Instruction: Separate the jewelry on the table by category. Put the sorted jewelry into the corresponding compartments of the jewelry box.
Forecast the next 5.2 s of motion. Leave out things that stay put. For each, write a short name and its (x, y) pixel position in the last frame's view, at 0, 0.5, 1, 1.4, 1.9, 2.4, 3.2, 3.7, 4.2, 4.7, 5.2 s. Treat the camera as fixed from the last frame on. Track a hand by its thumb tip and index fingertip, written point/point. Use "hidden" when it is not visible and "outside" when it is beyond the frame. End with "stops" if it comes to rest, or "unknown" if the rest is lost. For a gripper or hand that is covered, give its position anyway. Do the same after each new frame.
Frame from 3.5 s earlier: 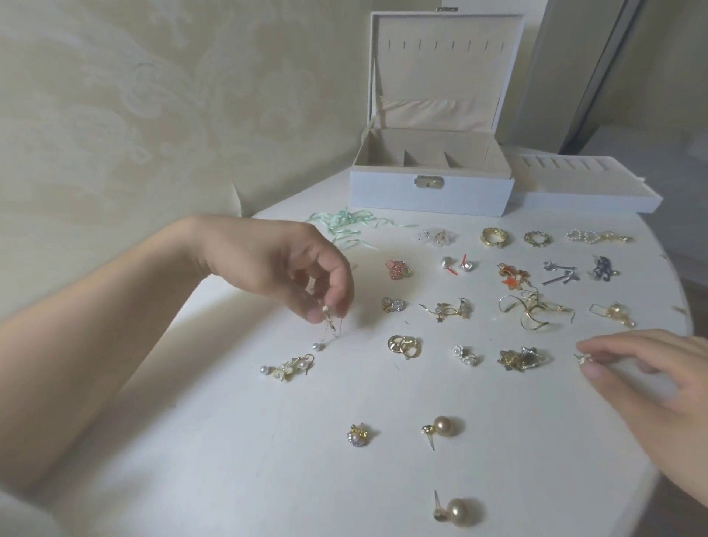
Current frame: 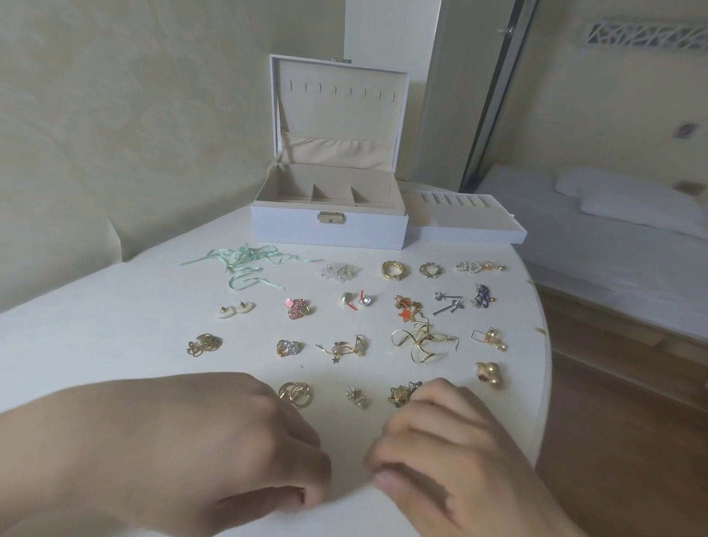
white jewelry box: (332, 190) (332, 190) (332, 190) (332, 190) (332, 190) (332, 190) (332, 190) (332, 190) (335, 189) (330, 196) (322, 203)
small gold earring: hidden (540, 260) (502, 265) (490, 264) (532, 267) (521, 264) (510, 260) (510, 260) hidden hidden hidden
small gold earring: hidden hidden (359, 349) (460, 247) (496, 263) (491, 267) (491, 267) (491, 267) hidden hidden hidden

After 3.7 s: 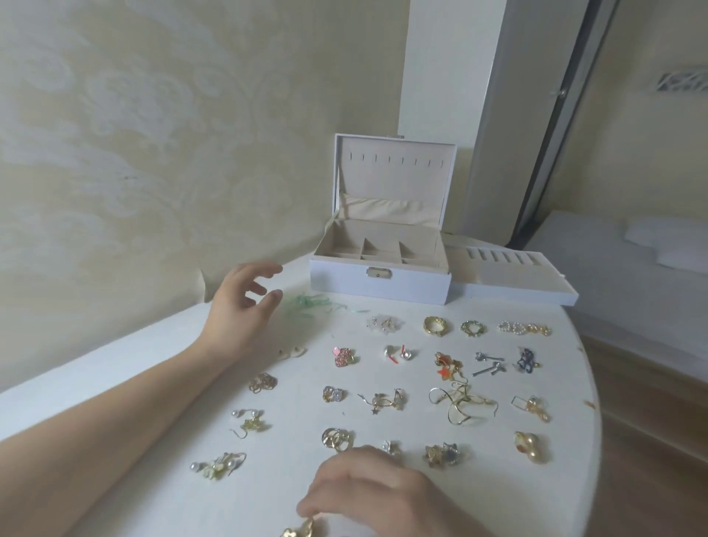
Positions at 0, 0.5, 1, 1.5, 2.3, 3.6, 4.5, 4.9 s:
white jewelry box: (384, 246) (383, 247) (379, 254) (371, 261) stops
mint green ribbon jewelry: (311, 304) (311, 304) (311, 304) (311, 304) (300, 332) (315, 281) stops
left hand: (278, 290)/(283, 269) (313, 265)/(318, 250) (307, 272)/(316, 270) (297, 284)/(306, 282) (280, 328)/(285, 329) (295, 238)/(304, 231) (304, 261)/(313, 247) (312, 291)/(305, 298)
right hand: outside/(285, 519) (439, 282)/(437, 253) (452, 293)/(436, 276) (444, 316)/(432, 283) (450, 314)/(429, 291) (450, 312)/(431, 292) (444, 317)/(426, 298) (445, 321)/(426, 298)

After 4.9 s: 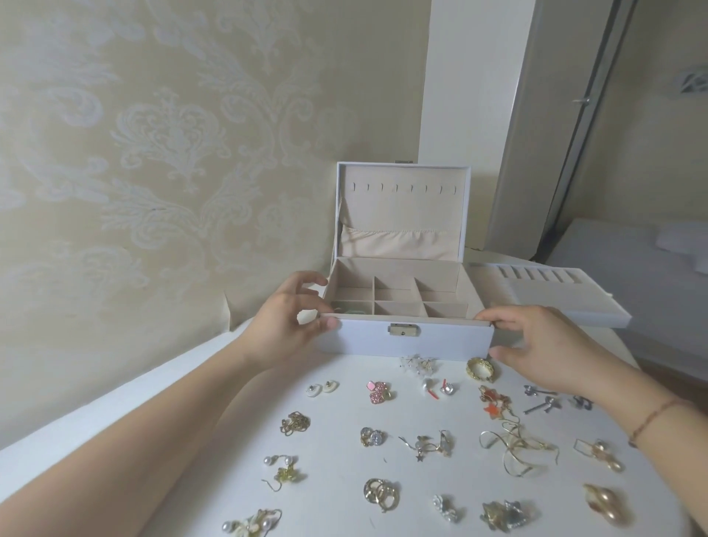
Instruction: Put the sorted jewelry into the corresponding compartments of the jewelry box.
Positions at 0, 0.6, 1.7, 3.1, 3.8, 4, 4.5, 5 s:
clear crystal bead jewelry: (418, 364) hidden (428, 288) (400, 330) stops
thick gold ring: (480, 369) (480, 369) (480, 369) (446, 319) (445, 333) stops
thin beaded ring: (516, 357) (516, 357) (516, 357) (516, 357) (516, 357) (514, 355) (496, 293) (466, 327)
left hand: (343, 320)/(335, 327) (320, 313)/(327, 284) (331, 327)/(332, 320) (336, 323)/(333, 336) (339, 327)/(332, 333) (338, 327)/(332, 331) (336, 327)/(333, 312) (332, 332)/(333, 304)
right hand: (488, 351)/(467, 326) (447, 364)/(393, 369) (427, 288)/(413, 282) (451, 322)/(452, 320) (525, 355)/(499, 338) (511, 364)/(490, 341) (494, 308)/(490, 294) (465, 344)/(449, 342)

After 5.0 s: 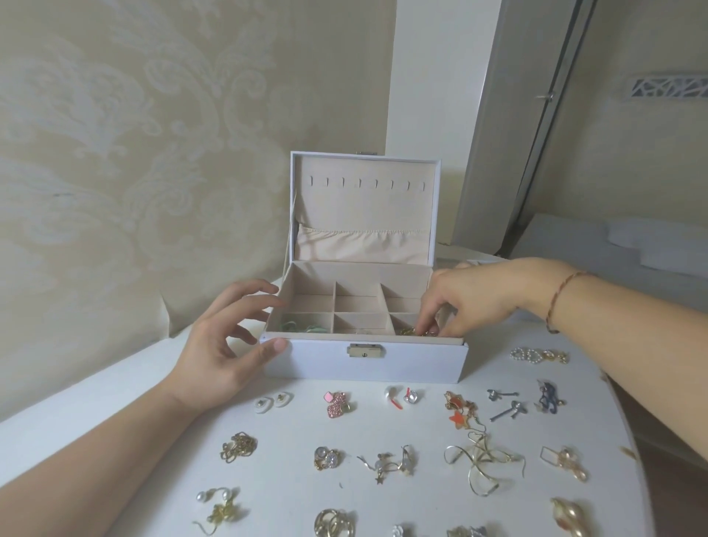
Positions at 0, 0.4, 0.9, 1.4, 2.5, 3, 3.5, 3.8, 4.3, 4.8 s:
wavy gold wire earrings: (481, 460) (481, 460) (481, 460) (481, 460) (464, 447) (309, 285) (314, 310) stops
pink rhinestone earring: (338, 407) (338, 407) (338, 407) (338, 407) (338, 407) (338, 407) (338, 407) (338, 407) (338, 407) (336, 426)
left hand: (284, 338)/(286, 306) (282, 337)/(279, 336) (295, 342)/(290, 333) (293, 342)/(286, 346) (283, 333)/(280, 342) (279, 333)/(266, 279) (284, 339)/(271, 285) (289, 341)/(281, 285) (303, 351)/(295, 301) (301, 354)/(293, 306)
right hand: (431, 347)/(414, 345) (425, 299)/(407, 289) (408, 468)/(392, 451) outside (470, 446)/(454, 443) (329, 280)/(306, 284) (325, 283)/(307, 291) (299, 347)/(285, 350) (382, 411)/(357, 414) (330, 433)/(307, 420)

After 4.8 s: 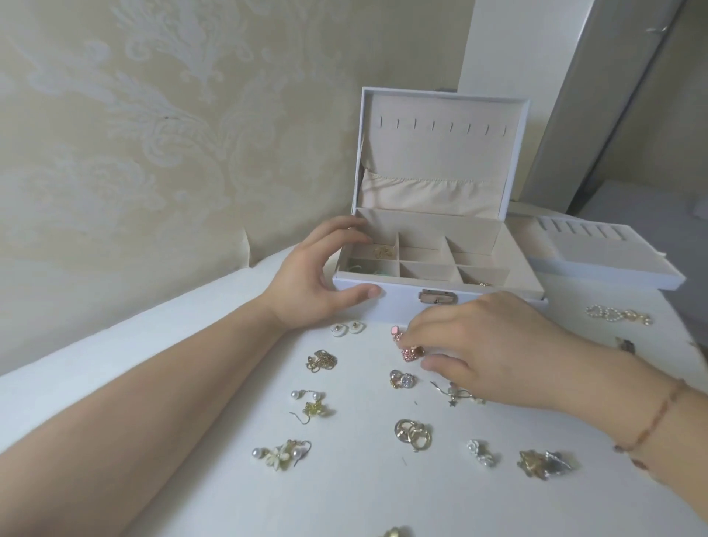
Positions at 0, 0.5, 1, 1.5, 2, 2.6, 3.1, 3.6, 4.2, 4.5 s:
pearl and flower drop earring: (312, 405) (312, 405) (309, 403) (354, 387) (354, 397) (392, 316) (428, 241) (416, 249) (422, 256) (422, 256)
pearl and flower drop earring: (283, 454) (283, 454) (283, 454) (283, 454) (283, 454) (265, 477) (435, 255) (422, 253) (427, 257) (427, 257)
left hand: (378, 287)/(370, 243) (379, 286)/(373, 242) (377, 286)/(369, 240) (377, 285)/(368, 240) (377, 285)/(368, 241) (377, 285)/(369, 242) (380, 285)/(373, 236) (379, 286)/(371, 228) (378, 289)/(374, 239) (377, 287)/(373, 238)
right hand: (412, 356)/(387, 344) (419, 387)/(389, 382) (308, 405)/(303, 401) (357, 370)/(335, 371) (351, 385)/(344, 389) (279, 527)/(293, 494) (431, 226)/(426, 235) (412, 237)/(413, 243) (537, 223)/(530, 225) (557, 324)/(579, 331)

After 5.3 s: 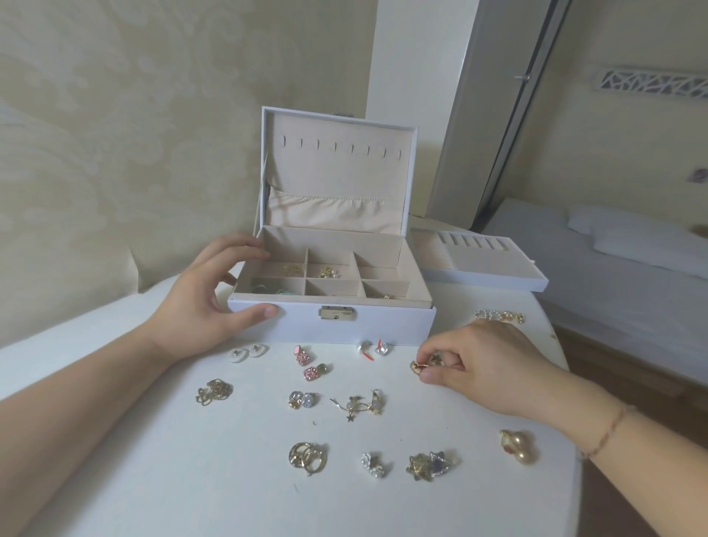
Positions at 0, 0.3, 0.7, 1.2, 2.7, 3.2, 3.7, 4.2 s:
orange maple leaf earrings: (426, 364) (424, 371) (417, 372) (406, 265) (346, 274) stops
dark blue earrings: (504, 350) (504, 350) (504, 350) (504, 350) (504, 350) (504, 350) (509, 353) (403, 238)
right hand: (416, 366)/(420, 362) (422, 388)/(407, 360) (424, 370)/(432, 373) (417, 247)/(407, 260) (465, 260)/(455, 257) (510, 359)/(494, 278) (503, 362)/(497, 352) (403, 247)/(403, 241)

